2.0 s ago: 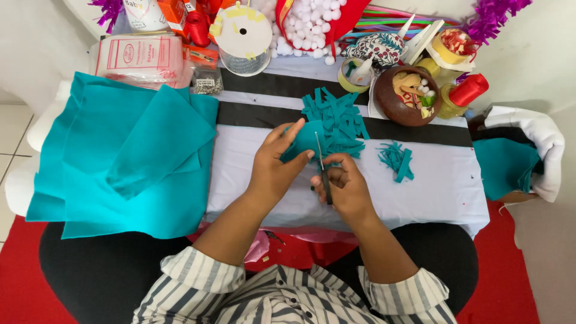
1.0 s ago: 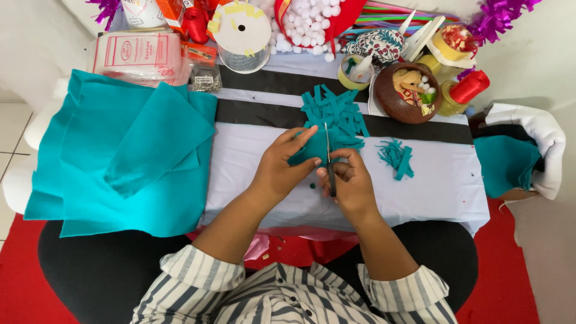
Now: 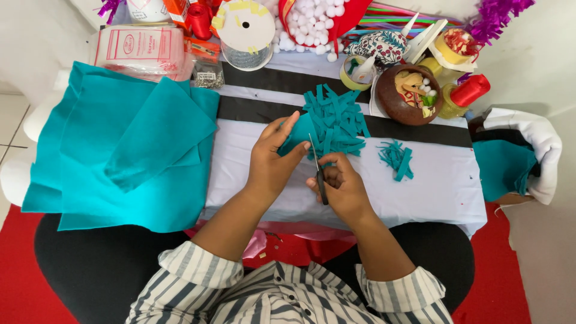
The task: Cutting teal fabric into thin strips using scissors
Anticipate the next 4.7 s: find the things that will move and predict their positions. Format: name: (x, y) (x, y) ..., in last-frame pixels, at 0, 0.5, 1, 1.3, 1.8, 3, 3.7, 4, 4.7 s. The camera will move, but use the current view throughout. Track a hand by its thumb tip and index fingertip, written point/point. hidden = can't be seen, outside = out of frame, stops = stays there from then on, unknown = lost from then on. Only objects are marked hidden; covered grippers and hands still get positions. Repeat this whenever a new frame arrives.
small teal fabric piece: (298, 133) (296, 134) (306, 142) (305, 142) (311, 147) (293, 126) (299, 131) stops
left hand: (307, 145)/(296, 113) (306, 144)/(295, 111) (315, 152)/(309, 118) (315, 151)/(308, 118) (321, 158)/(317, 126) (296, 138)/(286, 111) (300, 144)/(289, 115) stops
right hand: (306, 183)/(317, 165) (307, 181)/(319, 164) (311, 177)/(322, 161) (310, 176)/(321, 161) (314, 172)/(326, 156) (310, 180)/(322, 160) (309, 180)/(320, 163) stops

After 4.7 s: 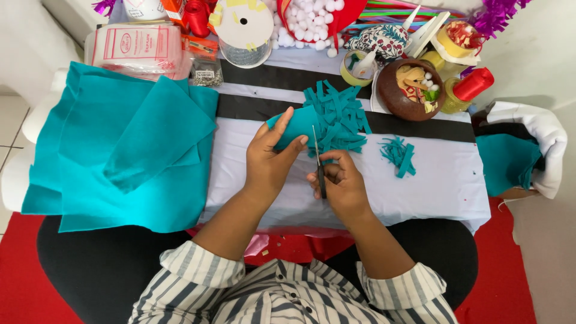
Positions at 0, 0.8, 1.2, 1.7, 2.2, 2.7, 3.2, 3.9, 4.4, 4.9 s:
black-handled scissors: (320, 165) (326, 163) (328, 164) (331, 159) (317, 169) (318, 168) (319, 167) (322, 164) (327, 162) (328, 164)
small teal fabric piece: (296, 127) (306, 134) (308, 138) (313, 141) (296, 127) (298, 128) (297, 129) (304, 134) (311, 142) (300, 126)
left hand: (301, 140)/(287, 110) (312, 148)/(302, 117) (311, 150)/(303, 119) (317, 153)/(310, 121) (302, 144)/(290, 112) (304, 145)/(292, 114) (304, 145)/(292, 113) (312, 150)/(304, 118) (319, 157)/(314, 124) (291, 135)/(294, 111)
right hand: (307, 176)/(318, 159) (314, 170)/(325, 155) (314, 170)/(327, 156) (317, 166)/(330, 152) (304, 179)/(316, 160) (306, 178)/(318, 161) (307, 178)/(317, 160) (311, 172)/(322, 156) (314, 169)/(327, 153) (315, 169)/(326, 153)

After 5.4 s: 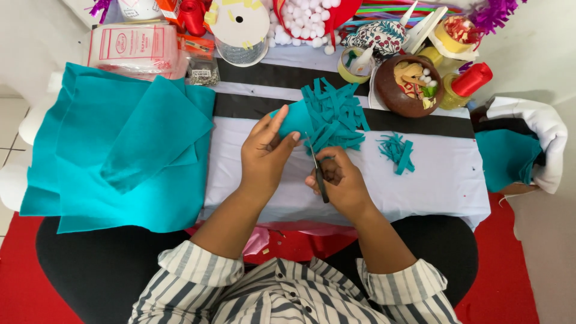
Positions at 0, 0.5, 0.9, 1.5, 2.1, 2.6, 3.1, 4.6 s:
black-handled scissors: (318, 168) (320, 166) (319, 165) (321, 164) (323, 161) (323, 161) (327, 159) (335, 156)
small teal fabric piece: (294, 120) (301, 125) (299, 125) (304, 130) (308, 132) (306, 134) (311, 139) (323, 143)
left hand: (292, 136)/(281, 110) (296, 140)/(287, 115) (295, 141)/(286, 116) (301, 144)/(293, 116) (308, 147)/(301, 119) (307, 145)/(301, 118) (310, 151)/(307, 124) (318, 155)/(326, 136)
right hand: (305, 181)/(317, 158) (308, 177)/(319, 157) (308, 176)/(318, 157) (308, 174)/(320, 155) (311, 169)/(323, 154) (311, 169)/(322, 153) (313, 166)/(325, 151) (324, 161)/(335, 152)

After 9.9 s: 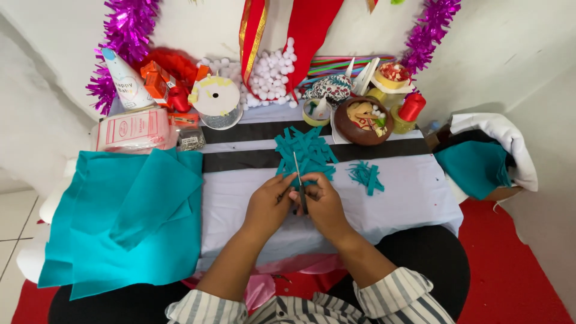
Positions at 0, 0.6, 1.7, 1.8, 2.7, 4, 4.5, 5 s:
black-handled scissors: (301, 185) (301, 185) (299, 193) (298, 193) (289, 204) (289, 202) (289, 201) (293, 198)
small teal fabric piece: (292, 181) (293, 179) (281, 178) (278, 176) (268, 166) (267, 167) (268, 167) (276, 174)
left hand: (292, 190)/(297, 174) (291, 191)/(297, 174) (277, 181)/(277, 169) (274, 179)/(273, 167) (270, 180)/(260, 161) (272, 181)/(259, 161) (272, 180)/(259, 160) (283, 187)/(273, 165)
right hand: (289, 193)/(300, 180) (290, 192)/(300, 179) (290, 200)/(296, 188) (288, 201)/(295, 187) (278, 215)/(287, 196) (280, 214)/(287, 196) (280, 213)/(287, 196) (283, 209)/(292, 191)

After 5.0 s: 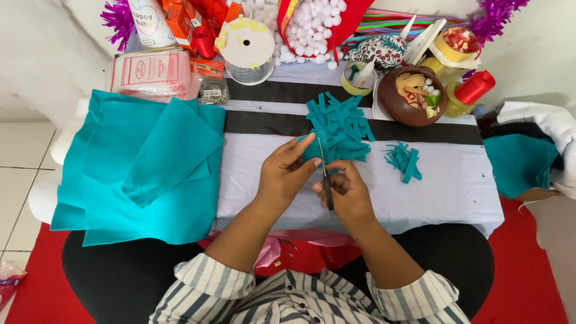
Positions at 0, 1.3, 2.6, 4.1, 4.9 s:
small teal fabric piece: (311, 148) (301, 139) (306, 141) (316, 150) (309, 143)
left hand: (318, 163)/(310, 138) (297, 149)/(291, 127) (308, 157)/(302, 131) (316, 165)/(312, 137) (308, 154)/(302, 131)

